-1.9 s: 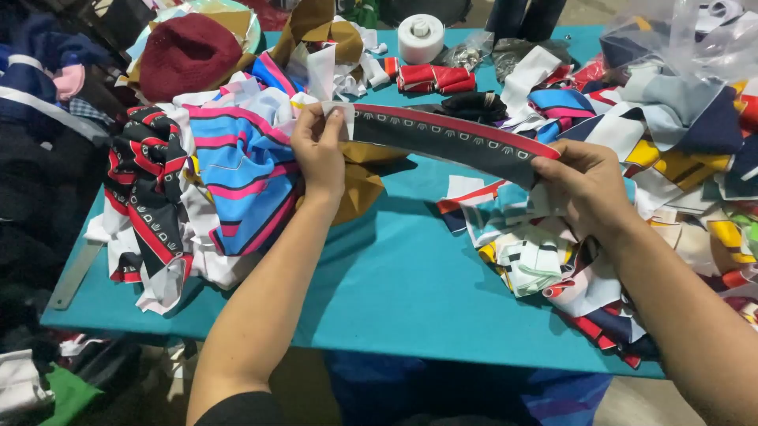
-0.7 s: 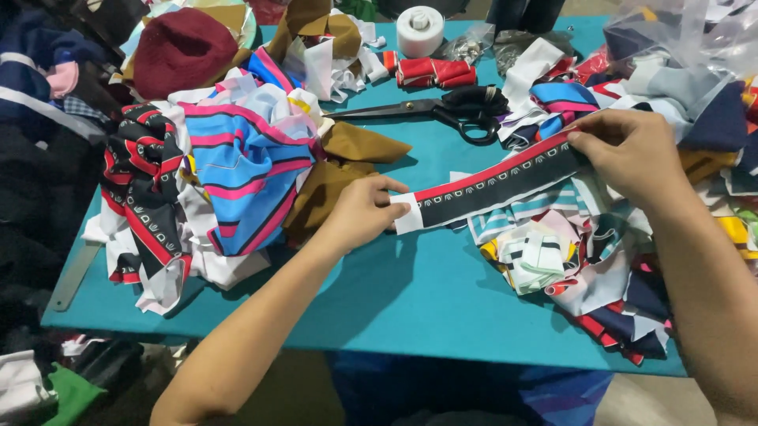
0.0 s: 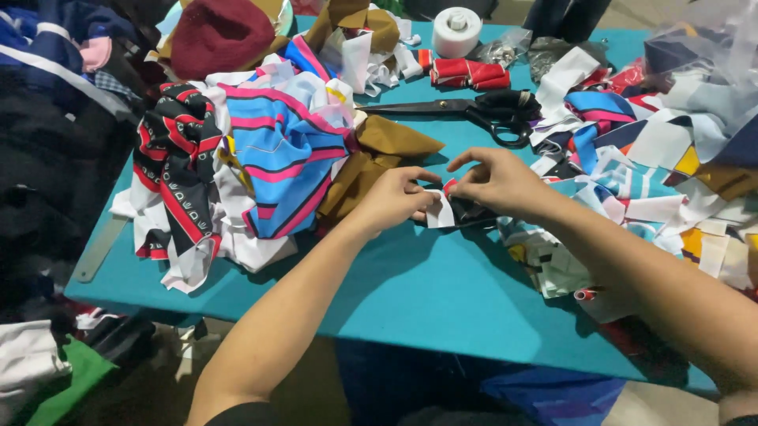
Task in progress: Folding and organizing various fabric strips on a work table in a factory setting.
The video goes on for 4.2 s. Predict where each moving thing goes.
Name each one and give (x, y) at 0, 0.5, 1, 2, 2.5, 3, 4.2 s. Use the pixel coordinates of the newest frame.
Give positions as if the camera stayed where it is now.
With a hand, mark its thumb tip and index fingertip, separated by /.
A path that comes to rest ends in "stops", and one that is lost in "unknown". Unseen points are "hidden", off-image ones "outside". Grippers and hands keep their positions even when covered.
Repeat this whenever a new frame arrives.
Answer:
black patterned strip with red edge: (459, 208) (447, 214) (506, 212) (511, 199) (514, 201) (508, 200) (525, 184)
left hand: (434, 200)/(444, 180) (441, 192)/(443, 186) (496, 204)/(512, 201) (490, 196)/(493, 194) (484, 191)/(490, 190) (479, 193)/(485, 194) (491, 191)/(496, 192)
right hand: (452, 192)/(446, 171) (452, 198)/(438, 186) (506, 217)/(485, 200) (521, 209)/(521, 198) (532, 198)/(534, 188) (534, 198)/(533, 188) (563, 158)/(567, 151)

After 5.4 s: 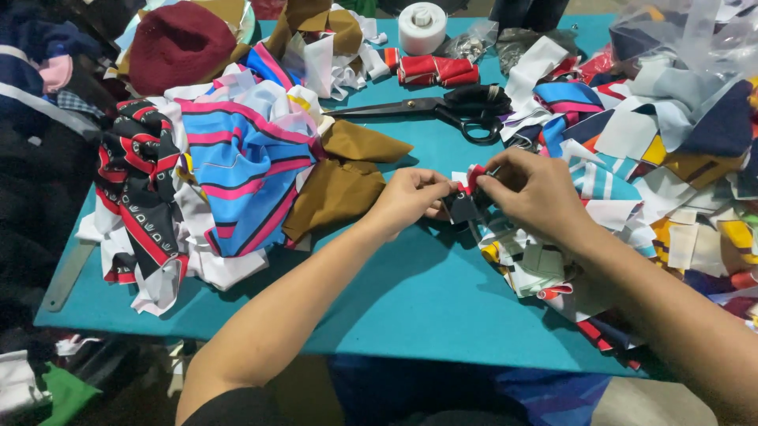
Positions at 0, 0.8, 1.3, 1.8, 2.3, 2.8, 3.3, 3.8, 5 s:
black patterned strip with red edge: (467, 199) (472, 196) (473, 187) (470, 194) (472, 196) (472, 191) stops
left hand: (452, 185)/(458, 192) (459, 188)/(466, 188) (453, 183)/(464, 179) (472, 192)/(472, 159) (464, 201)/(468, 197) (468, 185)/(468, 174) (466, 183)/(467, 184) (461, 179)/(462, 184) (464, 184)/(461, 193)
right hand: (482, 179)/(481, 173) (479, 197)/(459, 176) (477, 189)/(469, 171) (471, 184)/(469, 172) (470, 185)/(469, 173) (468, 184)/(464, 173) (467, 181)/(464, 174) stops

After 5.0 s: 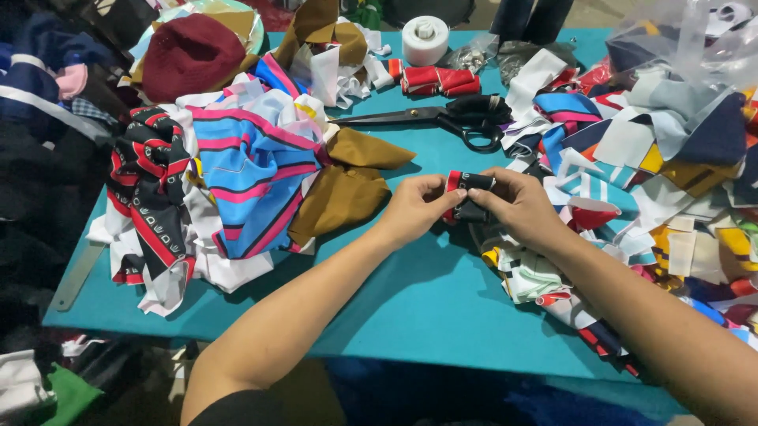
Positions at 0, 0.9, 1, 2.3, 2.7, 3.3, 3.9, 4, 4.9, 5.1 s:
black patterned strip with red edge: (470, 195) (465, 192) (465, 191) (463, 194) (460, 196) (466, 192) (468, 195) (475, 196) (580, 166) (578, 166)
left hand: (464, 192)/(462, 200) (461, 189)/(461, 195) (460, 188)/(463, 195) (448, 168)/(460, 178) (454, 193)/(460, 185) (462, 185)/(457, 208) (464, 193)/(458, 204) (469, 194)/(463, 205) (576, 136)/(577, 160) (558, 139)/(565, 160)
right hand: (467, 191)/(462, 187) (466, 198)/(458, 188) (469, 195)/(461, 186) (481, 191)/(461, 179) (483, 199)/(456, 182) (465, 199)/(457, 193) (482, 197)/(474, 186) (492, 199)/(483, 186) (585, 174)/(596, 162) (587, 173)/(599, 162)

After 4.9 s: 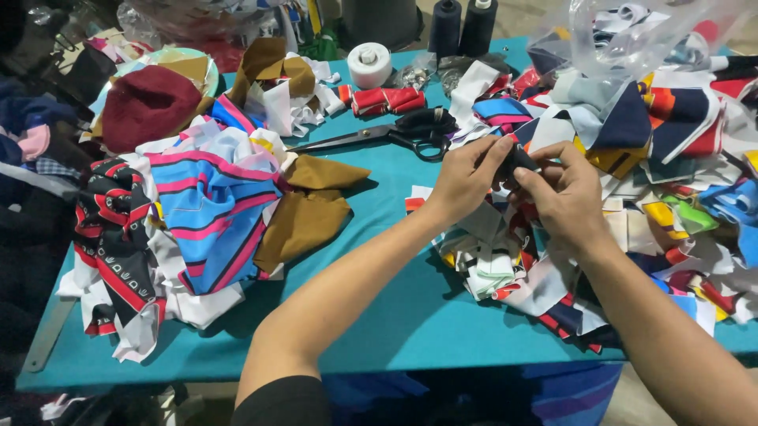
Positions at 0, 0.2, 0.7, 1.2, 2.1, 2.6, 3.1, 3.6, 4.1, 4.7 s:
teal strip with white stripes: (476, 222) (476, 222) (476, 222) (476, 222) (476, 222) (476, 222) (440, 238) (428, 238) (434, 232) (414, 236)
folded white fabric with dark stripes: (489, 267) (489, 267) (489, 267) (489, 267) (489, 267) (489, 267) (545, 205) (605, 184) stops
yellow fabric with dark stripes: (450, 258) (450, 258) (450, 258) (450, 258) (450, 258) (450, 258) (450, 258) (450, 258) (519, 225) (601, 227)
left hand: (506, 136)/(513, 157) (492, 141)/(505, 159) (508, 183)/(511, 175) (508, 187)/(509, 174) (507, 205)/(509, 186) (477, 198)/(473, 207) (479, 193)/(467, 194) (409, 229)/(428, 210) (435, 209)/(442, 205) (410, 190)/(417, 188)
right hand: (519, 170)/(528, 158) (521, 169)/(530, 158) (533, 176)/(545, 201) (512, 163)/(517, 145) (332, 309)/(332, 280) (456, 271)/(436, 208) (562, 182)/(566, 174) (465, 242)/(450, 189) (526, 219)/(515, 195) (420, 231)/(419, 224)

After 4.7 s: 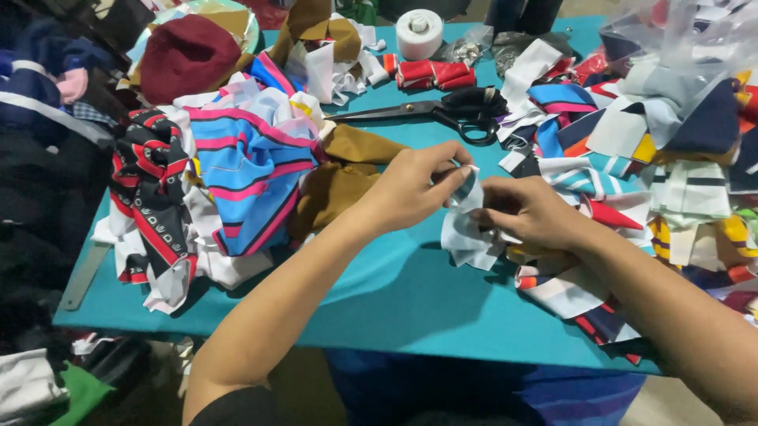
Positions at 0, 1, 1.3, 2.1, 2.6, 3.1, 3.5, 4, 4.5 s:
teal strip with white stripes: (469, 222) (464, 230) (467, 229) (499, 170) (474, 183) (447, 178) (516, 191) (492, 192) (504, 184)
navy strip with orange and red band: hidden (573, 160) (588, 164) stops
left hand: (463, 173)/(469, 171) (452, 208)/(460, 198) (459, 196)/(470, 194) (449, 184)/(444, 190) (442, 177)/(433, 186) (470, 160)/(462, 154) (516, 167)/(550, 127) (465, 175)/(486, 155) (486, 154)/(515, 113)
right hand: (464, 218)/(462, 209) (506, 213)/(492, 157) (464, 224)/(453, 208) (580, 132)/(570, 120) (525, 177)/(517, 174) (490, 194)/(479, 188) (531, 180)/(512, 165) (535, 153)/(515, 164) (518, 190)/(494, 142)

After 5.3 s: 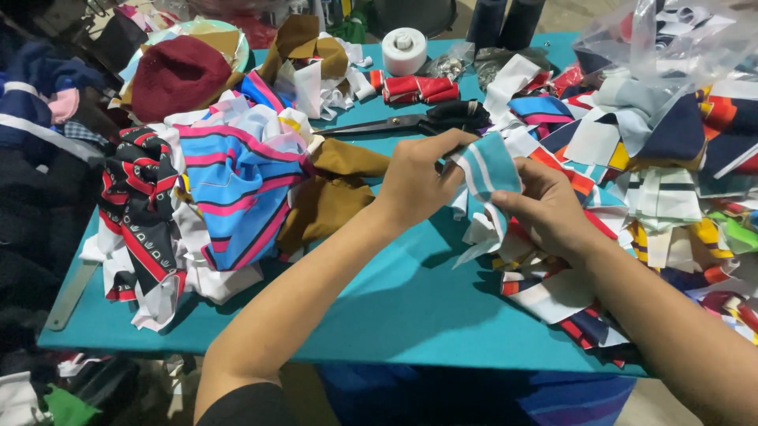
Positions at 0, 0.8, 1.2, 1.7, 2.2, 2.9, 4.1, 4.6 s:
teal strip with white stripes: (488, 183) (443, 175) (424, 219) (456, 231) (438, 230) (440, 210) (448, 225) (446, 205)
left hand: (457, 157)/(478, 138) (369, 162)/(403, 90) (353, 224)/(386, 186) (464, 234)/(464, 222) (429, 223)/(426, 219) (419, 191)/(422, 191) (457, 214)/(450, 212) (408, 216)/(399, 218)
right hand: (491, 196)/(484, 168) (475, 212)/(497, 231) (460, 220)/(461, 220) (466, 233)/(462, 229) (469, 232)/(462, 220) (477, 202)/(475, 199) (468, 219)/(466, 220) (512, 180)/(506, 180)

